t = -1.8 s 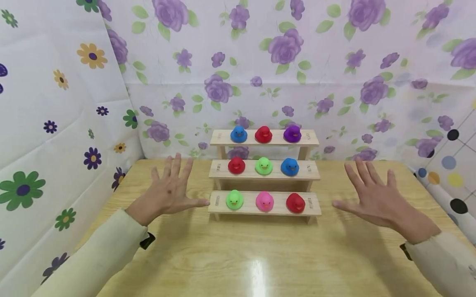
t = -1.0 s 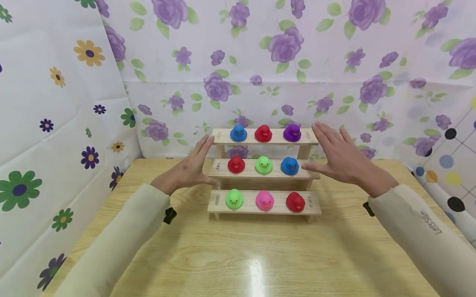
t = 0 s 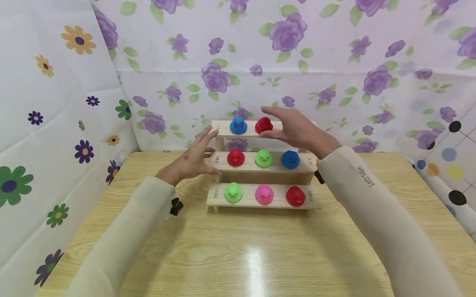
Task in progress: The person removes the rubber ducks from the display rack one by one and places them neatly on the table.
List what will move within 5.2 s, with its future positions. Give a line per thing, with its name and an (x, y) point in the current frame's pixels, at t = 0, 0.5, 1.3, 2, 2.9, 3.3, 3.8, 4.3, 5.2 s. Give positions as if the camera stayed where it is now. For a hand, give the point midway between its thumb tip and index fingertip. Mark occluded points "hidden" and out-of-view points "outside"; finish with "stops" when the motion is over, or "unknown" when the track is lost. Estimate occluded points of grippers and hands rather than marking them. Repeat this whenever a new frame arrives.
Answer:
blue rubber duck: (238, 125) (238, 125) (237, 125) (244, 118) (283, 114) (310, 119) (331, 135) (334, 155) (332, 173)
right hand: (258, 125) (241, 124) (232, 126) (240, 120) (279, 115) (306, 121) (328, 135) (329, 154) (327, 172)

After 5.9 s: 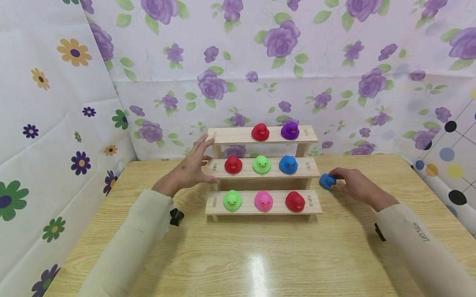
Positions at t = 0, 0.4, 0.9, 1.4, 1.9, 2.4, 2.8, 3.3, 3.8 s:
red rubber duck: (260, 132) (260, 132) (260, 132) (260, 132) (260, 132) (260, 132) (260, 132) (260, 132) (275, 121)
right hand: (325, 181) (323, 165) (315, 139) (300, 129) (279, 129) (268, 127) (262, 131) (256, 132) (272, 122)

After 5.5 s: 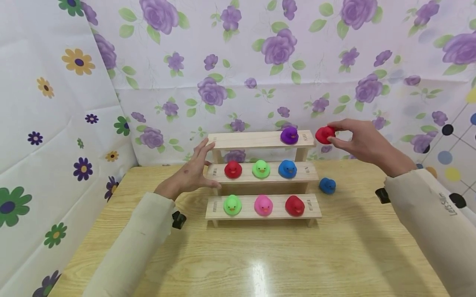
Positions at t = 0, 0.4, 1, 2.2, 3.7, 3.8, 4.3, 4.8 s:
red rubber duck: (324, 135) (329, 142) (336, 155) (351, 181) (346, 186) stops
right hand: (324, 136) (328, 141) (335, 154) (346, 181) (344, 185) (343, 182) (335, 163) (316, 142)

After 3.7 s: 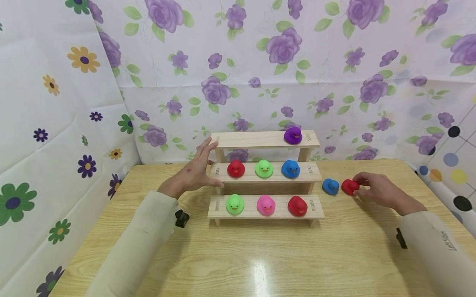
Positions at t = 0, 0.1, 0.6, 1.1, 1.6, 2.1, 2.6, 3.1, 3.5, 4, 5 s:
purple rubber duck: (293, 135) (293, 135) (293, 135) (293, 135) (293, 135) (290, 135) (296, 135) (313, 136) (327, 138) (340, 143) (354, 161)
right hand: (347, 186) (347, 183) (338, 164) (319, 142) (297, 138) (289, 136) (294, 134) (311, 135) (326, 139) (338, 143) (352, 161)

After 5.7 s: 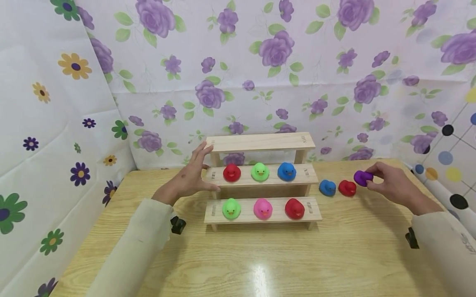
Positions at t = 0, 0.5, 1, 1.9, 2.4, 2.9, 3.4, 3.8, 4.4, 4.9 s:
purple rubber duck: (363, 178) (367, 187) stops
right hand: (360, 178) (364, 187) (365, 188) (350, 174) (322, 168) (299, 168) (287, 168) (279, 168) (266, 167) (255, 163)

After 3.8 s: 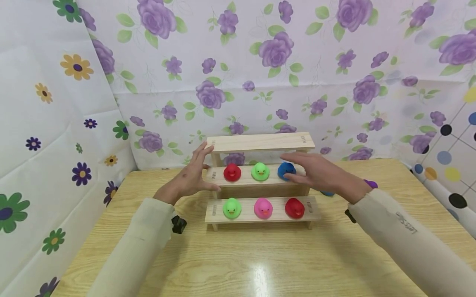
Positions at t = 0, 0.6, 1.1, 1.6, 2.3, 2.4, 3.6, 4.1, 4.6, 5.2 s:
red rubber duck: (232, 172) (232, 172) (232, 172) (232, 172) (232, 172) (232, 172) (232, 169) (244, 161) (256, 160) (268, 164)
right hand: (279, 167) (266, 167) (255, 163) (244, 165) (232, 168) (231, 168) (228, 170) (241, 162) (253, 159) (265, 162)

